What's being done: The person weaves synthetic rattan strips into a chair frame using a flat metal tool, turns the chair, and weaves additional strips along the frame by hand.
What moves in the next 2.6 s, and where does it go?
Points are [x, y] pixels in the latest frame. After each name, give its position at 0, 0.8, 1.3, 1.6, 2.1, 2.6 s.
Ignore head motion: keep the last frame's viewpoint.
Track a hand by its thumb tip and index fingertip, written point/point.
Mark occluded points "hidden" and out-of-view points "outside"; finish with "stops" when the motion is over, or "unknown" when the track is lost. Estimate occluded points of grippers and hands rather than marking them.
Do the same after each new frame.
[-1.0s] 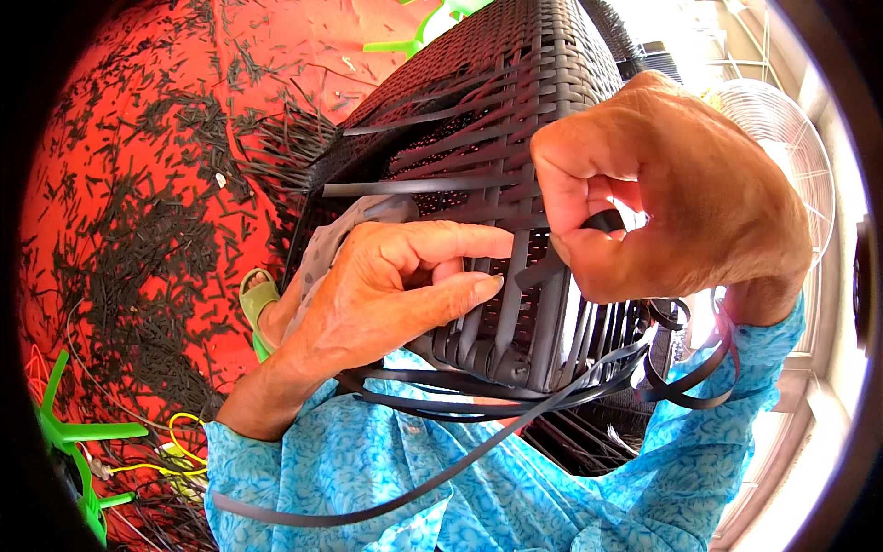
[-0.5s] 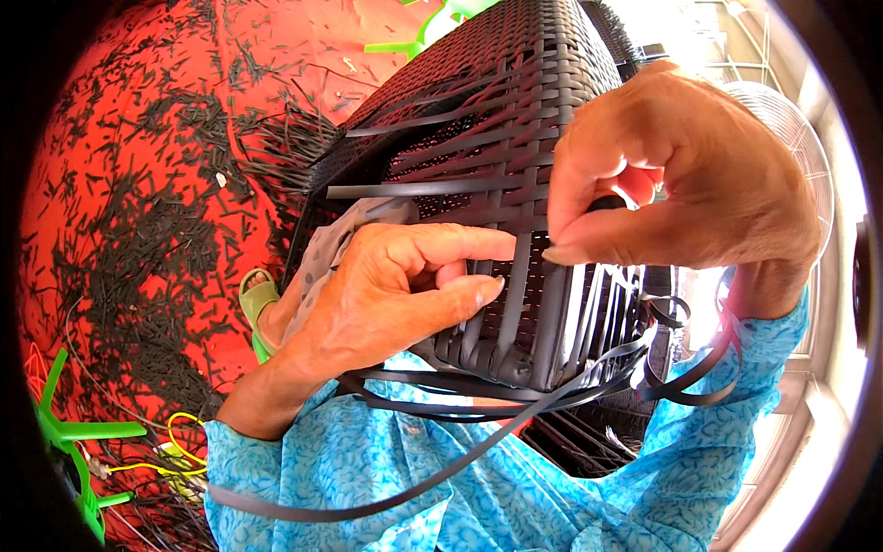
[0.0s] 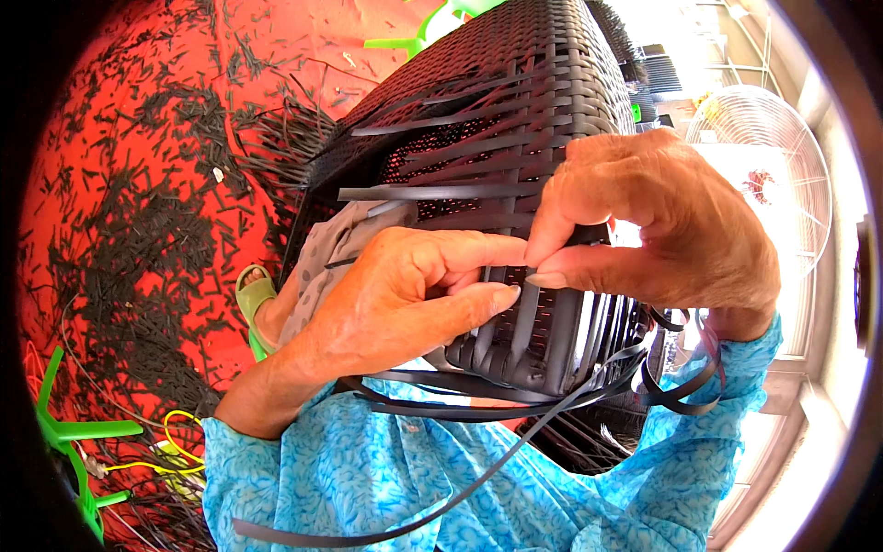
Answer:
dark woven rattan chair: [497, 163] [503, 171] [491, 183] [496, 187] [495, 181] [533, 171]
long black synthetic rattan strip: [538, 269] [572, 276] [509, 280] [515, 300] [522, 297] [445, 244]
left hand: [502, 300]/[522, 263] [523, 309]/[522, 302] [455, 279]/[448, 286] [475, 319]/[480, 301] [496, 319]/[468, 305] [342, 207]/[332, 229]
right hand: [553, 281]/[553, 251] [561, 326]/[551, 215] [577, 339]/[575, 264] [579, 306]/[586, 281] [575, 311]/[574, 261] [572, 370]/[607, 198]

